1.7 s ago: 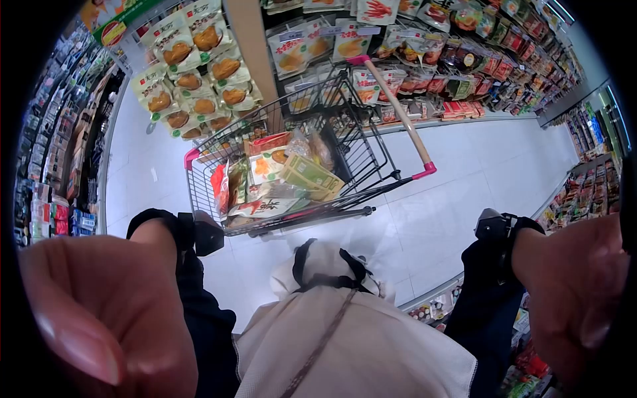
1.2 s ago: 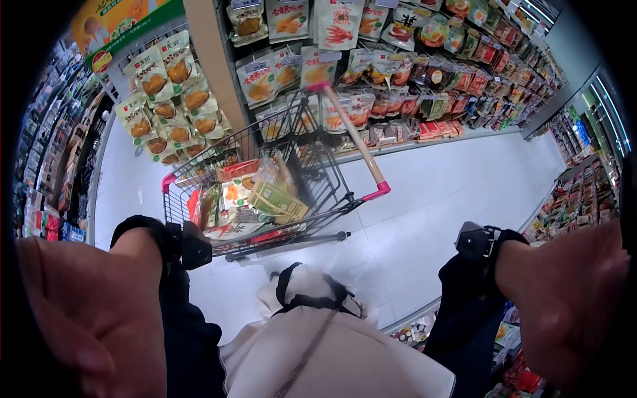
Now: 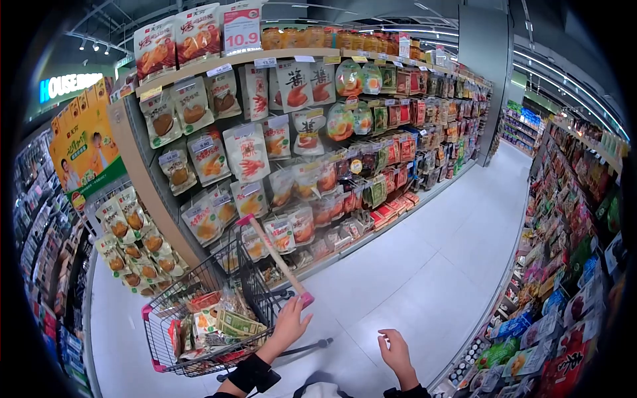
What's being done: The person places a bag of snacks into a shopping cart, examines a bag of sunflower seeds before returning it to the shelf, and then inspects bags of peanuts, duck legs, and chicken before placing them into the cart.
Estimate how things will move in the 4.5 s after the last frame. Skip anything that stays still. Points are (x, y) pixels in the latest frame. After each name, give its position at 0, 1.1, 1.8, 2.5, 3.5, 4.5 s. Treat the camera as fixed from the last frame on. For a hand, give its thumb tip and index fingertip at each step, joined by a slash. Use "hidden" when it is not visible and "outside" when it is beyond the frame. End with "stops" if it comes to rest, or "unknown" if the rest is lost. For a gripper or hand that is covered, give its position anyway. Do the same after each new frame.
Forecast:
shopping cart with pink trim: (217, 313) (216, 302) (200, 307) stops
left hand: (311, 316)/(302, 299) (299, 279)/(286, 267) (346, 199)/(341, 192) (315, 182)/(309, 177) (264, 149)/(259, 137) (219, 139)/(217, 139)
right hand: (380, 339)/(381, 334) (386, 253)/(384, 251) (372, 204)/(369, 203) (325, 179)/(322, 177) (288, 129)/(286, 130) (268, 149)/(267, 142)

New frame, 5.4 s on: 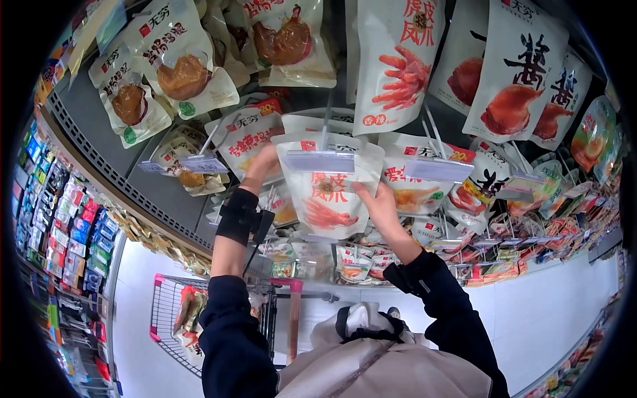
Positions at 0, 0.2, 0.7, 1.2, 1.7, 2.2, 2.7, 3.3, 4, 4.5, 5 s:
white chicken feet snack bag: (328, 189) (330, 190) (332, 188) (328, 191) (332, 196) (333, 201) (333, 196) (331, 194) (333, 171) stops
left hand: (290, 143)/(294, 138) (294, 140)/(299, 136) (294, 136)/(301, 135) (270, 139)/(283, 135) (253, 146)/(293, 136) (296, 153)/(299, 148) (307, 122)/(304, 123) (273, 170)/(273, 157) (289, 157)/(289, 150) (292, 159)/(291, 148) (238, 165)/(230, 158)
right hand: (356, 185)/(353, 182) (357, 186)/(356, 180) (358, 185)/(357, 181) (356, 187)/(356, 182) (363, 189)/(359, 182) (363, 190)/(358, 183) (363, 188)/(358, 182) (360, 190)/(357, 185) (360, 164)/(361, 165) (363, 163)/(367, 163) (383, 236)/(381, 219)

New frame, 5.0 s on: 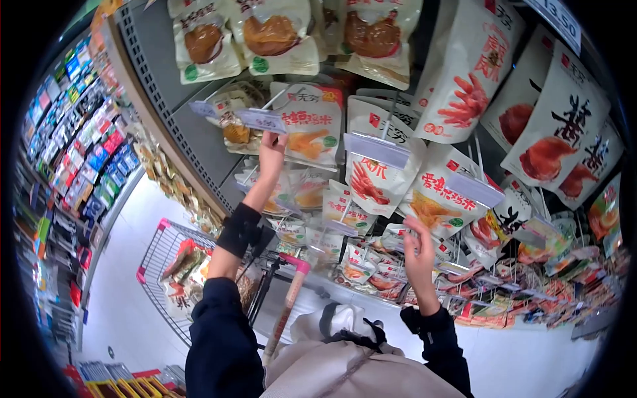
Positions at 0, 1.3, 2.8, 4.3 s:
spicy chicken bites bag with green 365 back: (310, 123) (308, 126) (319, 344) outside
left hand: (288, 134)/(282, 125) (291, 143)/(293, 142) (264, 302)/(278, 289) outside
right hand: (407, 239)/(409, 222) (401, 260)/(402, 246) (415, 338)/(411, 329) outside

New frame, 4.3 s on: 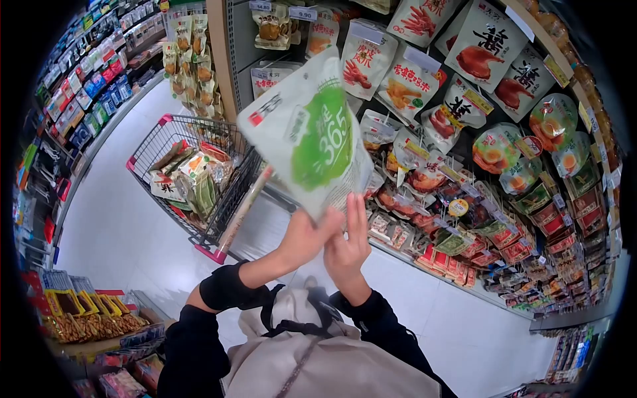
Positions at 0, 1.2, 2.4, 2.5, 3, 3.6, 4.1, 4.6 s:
spicy chicken bites bag with green 365 back: (314, 137) (268, 215) (285, 231) (290, 241) (331, 308) (297, 380) (224, 380) (121, 298)
left hand: (338, 216)/(338, 197) (223, 233)/(245, 215) (247, 248)/(266, 238) (250, 256)/(268, 245) (286, 319)/(306, 303) (265, 394)/(278, 377) outside/(214, 383) (120, 329)/(119, 309)
right hand: (330, 224)/(333, 205) (295, 311)/(297, 289) (353, 336)/(377, 321) (357, 326)/(367, 304) (373, 369)/(358, 356) outside outside (185, 353)/(180, 339)

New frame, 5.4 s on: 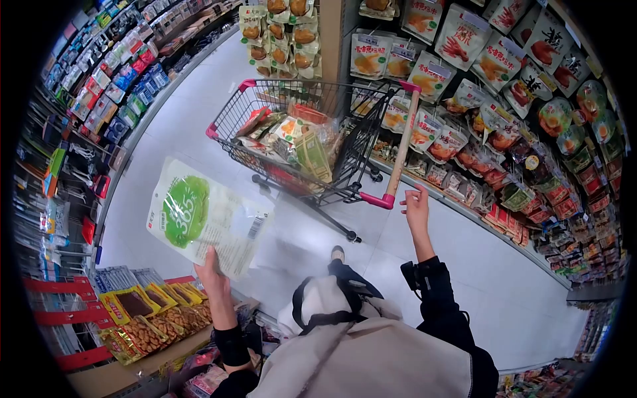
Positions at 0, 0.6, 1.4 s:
shopping cart with pink trim: (309, 141) (316, 137) (327, 142)
spicy chicken bites bag with green 365 back: (207, 217) (241, 156) (232, 162)
left hand: (210, 246)/(201, 233) (243, 174)/(235, 166) (236, 178)/(227, 172)
right hand: (408, 193)/(414, 185) (399, 150)/(402, 150) (420, 159)/(424, 155)

